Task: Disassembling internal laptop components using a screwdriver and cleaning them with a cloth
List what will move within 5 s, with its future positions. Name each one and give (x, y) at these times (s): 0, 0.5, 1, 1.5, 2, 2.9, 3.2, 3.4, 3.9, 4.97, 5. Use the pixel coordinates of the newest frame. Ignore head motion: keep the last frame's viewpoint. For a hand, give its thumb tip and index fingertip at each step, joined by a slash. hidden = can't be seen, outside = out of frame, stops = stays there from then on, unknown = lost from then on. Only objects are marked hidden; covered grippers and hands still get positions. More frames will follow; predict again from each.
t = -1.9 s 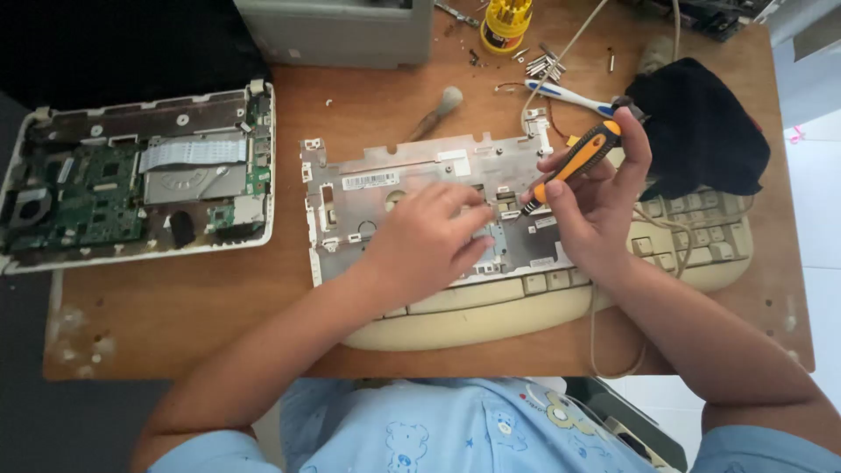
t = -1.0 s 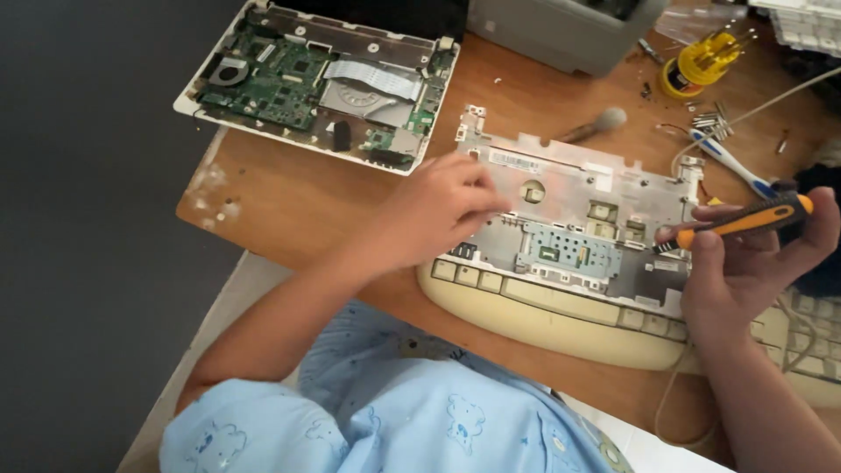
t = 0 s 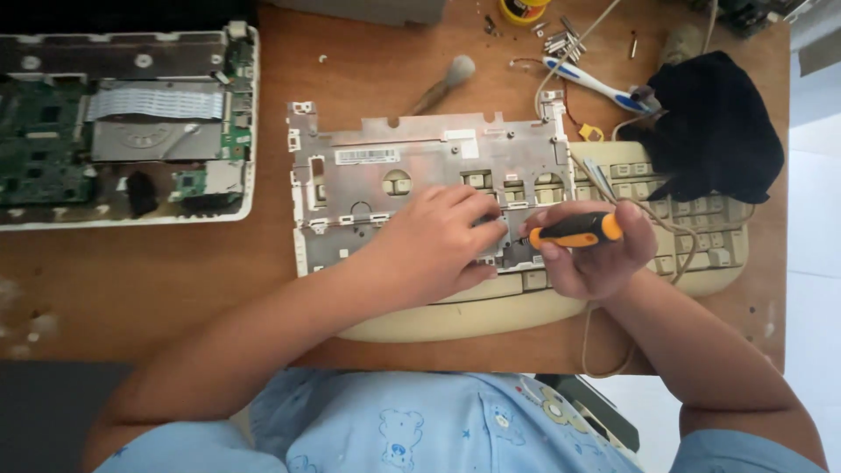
orange and black screwdriver: (569, 233) (559, 235) (552, 235) (558, 217) (560, 218) (559, 220) (563, 206) (559, 204) (561, 206) (546, 233) (546, 233)
right hand: (544, 244)/(643, 199) (534, 247)/(623, 203) (526, 252)/(601, 204) (530, 238)/(606, 184) (538, 233)/(617, 159) (540, 237)/(605, 180) (530, 230)/(603, 169) (526, 234)/(597, 158) (528, 241)/(588, 153) (534, 239)/(549, 201) (529, 236)/(549, 204)

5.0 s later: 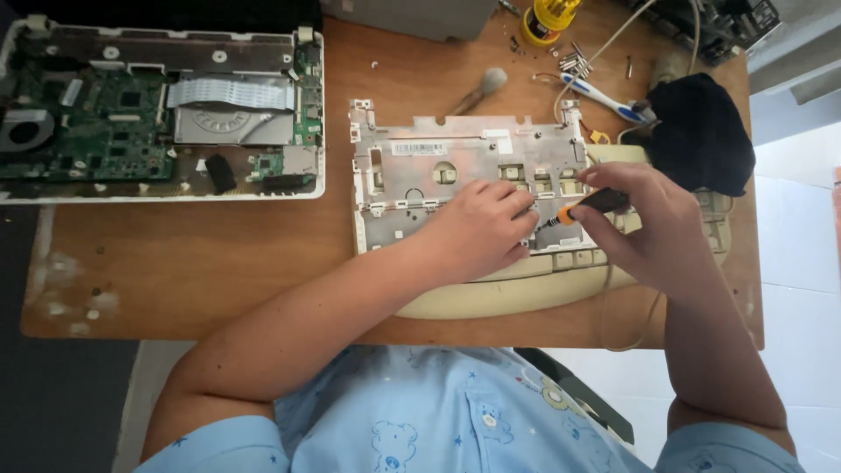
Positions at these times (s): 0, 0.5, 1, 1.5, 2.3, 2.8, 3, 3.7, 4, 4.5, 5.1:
right hand: (574, 211)/(594, 181) (578, 214)/(595, 190) (572, 233)/(580, 170) (579, 228)/(584, 183) (573, 234)/(580, 181) (588, 225)/(588, 179) (584, 224)/(580, 179) (592, 219)/(592, 188) (599, 213)/(612, 185) (602, 215)/(623, 177) (585, 226)/(608, 183)

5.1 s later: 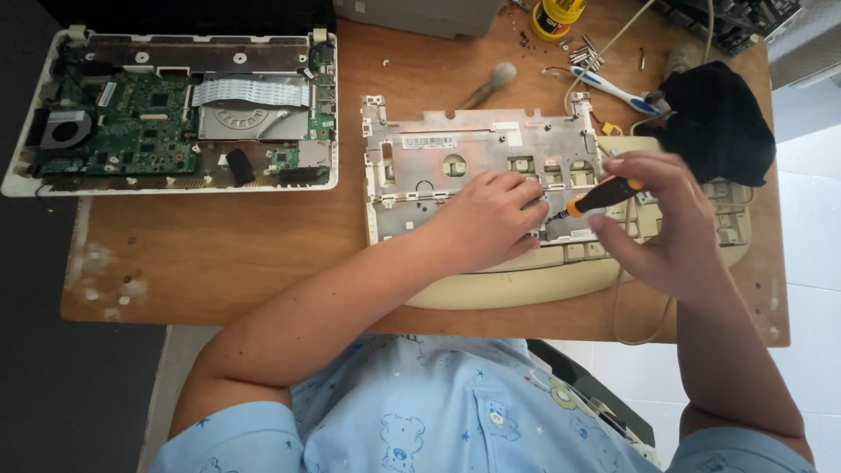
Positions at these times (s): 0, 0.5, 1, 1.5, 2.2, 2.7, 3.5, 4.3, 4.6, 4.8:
orange and black screwdriver: (599, 197) (613, 182) (589, 106) (584, 112) stops
left hand: (534, 243)/(534, 211) (534, 243)/(534, 213) (525, 222)/(549, 215) (515, 216)/(537, 219) (549, 210)/(544, 223) (522, 203)/(541, 213) (540, 209)/(549, 215) (411, 205)/(413, 206) (476, 230)/(470, 196) (473, 251)/(481, 211)
right hand: (593, 213)/(616, 169) (627, 181)/(643, 151) (602, 101)/(611, 69) (597, 104)/(603, 73) (598, 104)/(605, 73) stops

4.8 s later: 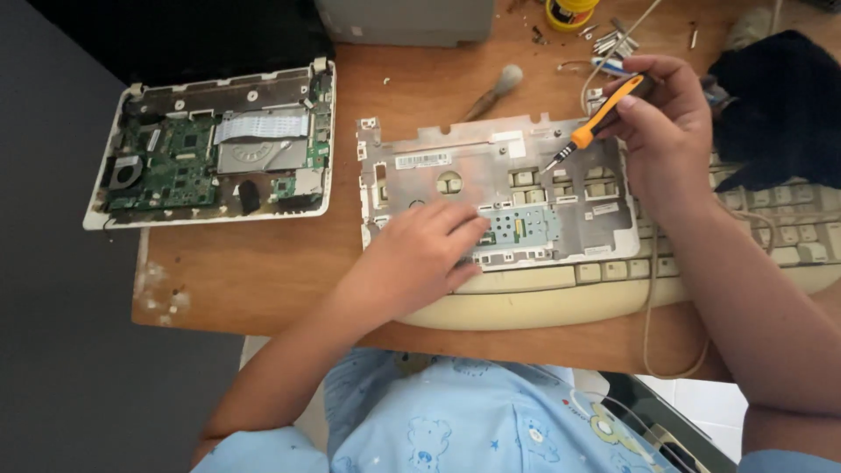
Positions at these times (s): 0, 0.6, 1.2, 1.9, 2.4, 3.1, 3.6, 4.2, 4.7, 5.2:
orange and black screwdriver: (603, 114) (602, 116) (601, 116) (600, 120) (603, 132) (542, 168) (542, 183) (555, 191) (559, 174) (559, 174)
perforated metal touchpad bracket: (513, 229) (506, 227) (514, 224) (522, 199) (486, 65) (401, 84) (418, 98) (425, 90) (410, 103) (420, 144)
black cloth: (782, 105) (782, 105) (782, 105) (782, 105) (782, 105) (782, 105) (782, 105) (782, 105) (782, 105) (724, 42)
left hand: (475, 268)/(481, 227) (442, 247)/(453, 250) (468, 245)/(467, 249) (464, 195)/(465, 191) (414, 82)/(419, 93) (422, 122)/(421, 112) (398, 108)/(402, 90) (401, 82)/(414, 78) (388, 70)/(439, 78) (394, 102)/(454, 85)
right hand: (620, 103)/(632, 67) (620, 103)/(631, 68) (617, 104)/(626, 68) (615, 104)/(624, 70) (609, 103)/(621, 79) (552, 174)/(572, 148) (544, 173)/(553, 162) (562, 147)/(568, 142) (748, 82)/outside (734, 51)/outside

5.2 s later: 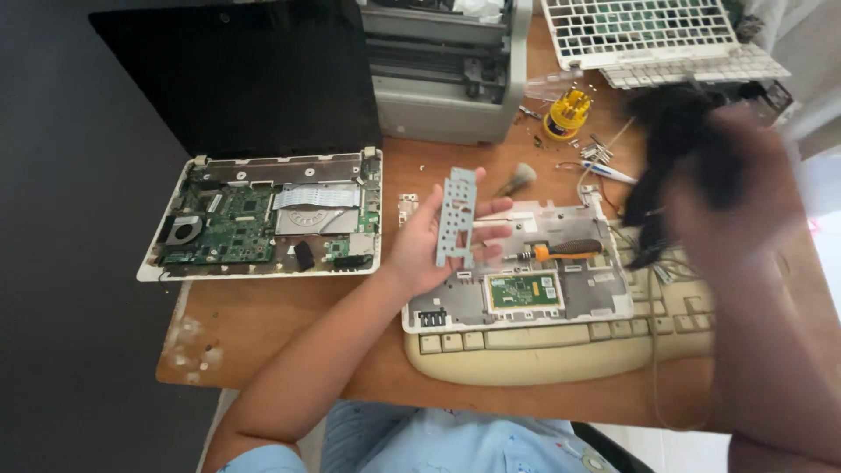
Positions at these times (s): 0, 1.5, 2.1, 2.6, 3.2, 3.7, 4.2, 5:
perforated metal touchpad bracket: (457, 217) (473, 259) (473, 239) (467, 249) (470, 238) (469, 240) (465, 223) (474, 245)
black cloth: (683, 158) (513, 213) (529, 226) (504, 222) (510, 215) (503, 213) (503, 219) (514, 212)
left hand: (438, 184)/(486, 174) (453, 227)/(506, 241) (436, 218)/(490, 201) (433, 213)/(492, 201) (433, 208)/(490, 200) (451, 201)/(493, 194) (458, 208)/(484, 194) (455, 230)/(478, 226)
right hand: (691, 164)/(725, 120) (515, 254)/(489, 230) (527, 247)/(512, 228) (488, 263)/(477, 254) (486, 268)/(467, 262) (500, 250)/(484, 235) (493, 270)/(482, 256) (496, 260)/(483, 248)

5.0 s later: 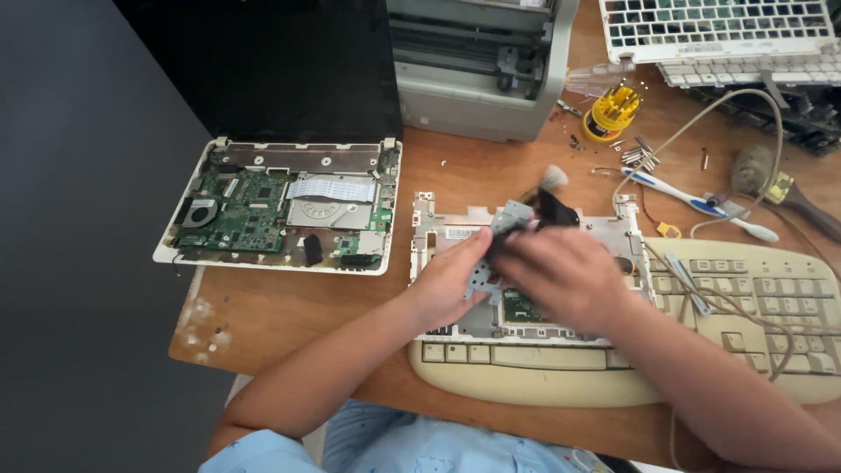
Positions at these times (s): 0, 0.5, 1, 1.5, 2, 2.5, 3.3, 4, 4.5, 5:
perforated metal touchpad bracket: (491, 252) (488, 256) (496, 261) (489, 271) (496, 273) (486, 245) (486, 241) (491, 239) (483, 223) (491, 236)
black cloth: (536, 226) (545, 243) (555, 243) (526, 233) (541, 235) (531, 230) (545, 232) (528, 238) (523, 243) (523, 248)
left hand: (472, 235)/(498, 232) (492, 236)/(505, 210) (494, 242)/(531, 240) (490, 245)/(516, 238) (495, 254)/(526, 239) (481, 233)/(505, 214) (476, 228)/(506, 217) (486, 230)/(512, 213) (465, 217)/(491, 204) (464, 217)/(503, 219)
right hand: (510, 277)/(497, 264) (538, 245)/(541, 215) (559, 239)/(567, 210) (531, 253)/(518, 233) (542, 250)/(526, 227) (530, 246)/(516, 226) (544, 235)/(538, 211) (526, 259)/(515, 228) (504, 280)/(492, 251) (506, 275)/(496, 253)

